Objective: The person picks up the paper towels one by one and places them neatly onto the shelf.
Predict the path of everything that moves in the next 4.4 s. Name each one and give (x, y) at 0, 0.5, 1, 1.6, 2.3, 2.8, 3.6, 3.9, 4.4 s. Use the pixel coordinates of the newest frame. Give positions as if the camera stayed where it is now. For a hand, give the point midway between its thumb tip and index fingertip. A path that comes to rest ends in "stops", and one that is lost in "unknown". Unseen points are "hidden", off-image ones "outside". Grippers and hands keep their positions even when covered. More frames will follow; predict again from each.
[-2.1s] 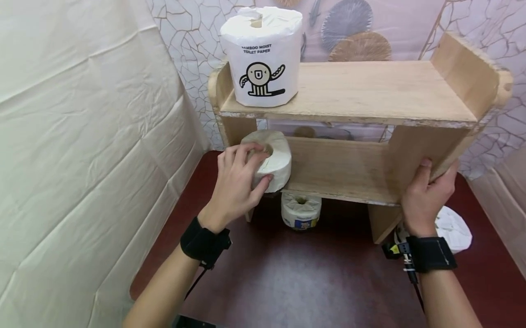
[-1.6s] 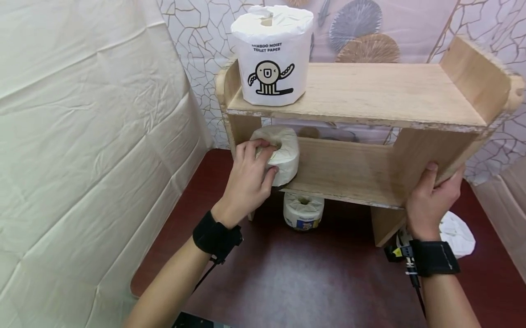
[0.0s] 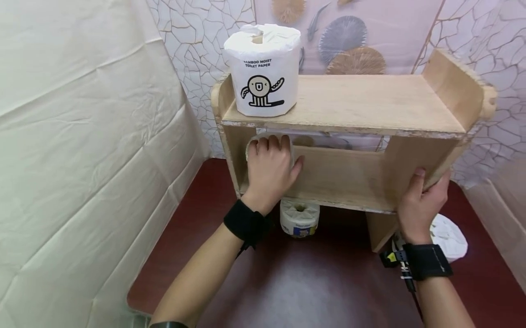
left hand: (296, 151) (292, 145) (284, 142) (282, 143) (294, 143) (297, 144) (292, 150) (289, 153) (287, 157)

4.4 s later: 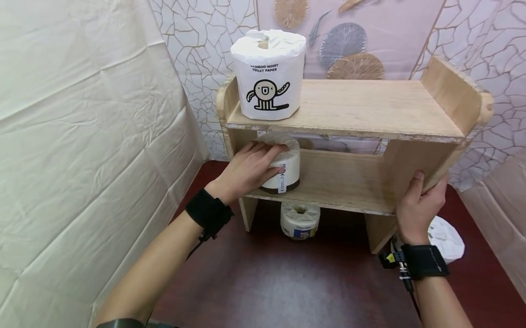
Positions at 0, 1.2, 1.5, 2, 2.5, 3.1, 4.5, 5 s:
left hand: (290, 160) (296, 157) (299, 153) (301, 147) (297, 143) (297, 144) (298, 147) (298, 155)

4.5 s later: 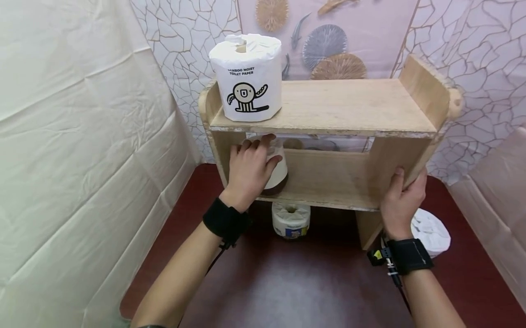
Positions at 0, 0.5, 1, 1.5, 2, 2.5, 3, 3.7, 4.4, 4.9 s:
left hand: (283, 147) (283, 154) (278, 158) (270, 162) (265, 165) (271, 156) (282, 148) (279, 148) stops

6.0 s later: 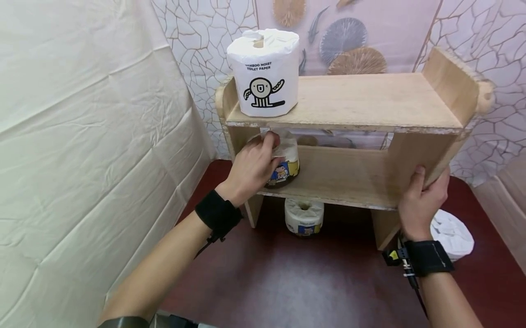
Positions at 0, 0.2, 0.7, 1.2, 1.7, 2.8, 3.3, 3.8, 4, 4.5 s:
left hand: (284, 152) (283, 155) (282, 157) (279, 158) (276, 161) (278, 163) (281, 163) (287, 162) stops

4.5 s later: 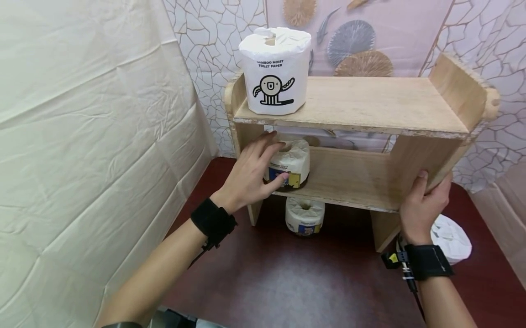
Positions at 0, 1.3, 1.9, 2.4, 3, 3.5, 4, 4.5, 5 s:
left hand: (291, 159) (282, 170) (273, 167) (258, 159) (244, 150) (248, 144) (254, 149) stops
right hand: (435, 163) (437, 167) (435, 166) (436, 166) (436, 167) (436, 167) (436, 169) (431, 172) (427, 182)

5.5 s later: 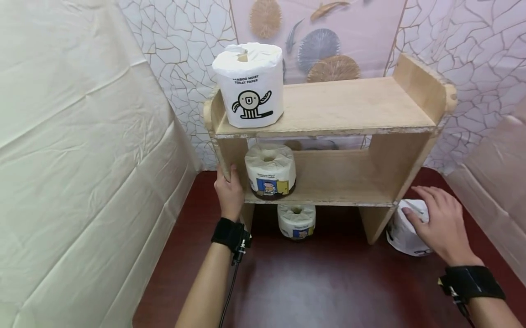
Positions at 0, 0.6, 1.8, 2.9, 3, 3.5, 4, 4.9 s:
white wrapped paper roll with black print: (412, 228) (412, 228) (414, 228) (421, 229) (421, 229) (421, 229) (427, 221) (436, 217)
right hand: (410, 197) (420, 223) (415, 228) (421, 227) (423, 227) (428, 225) (436, 221) (444, 214)

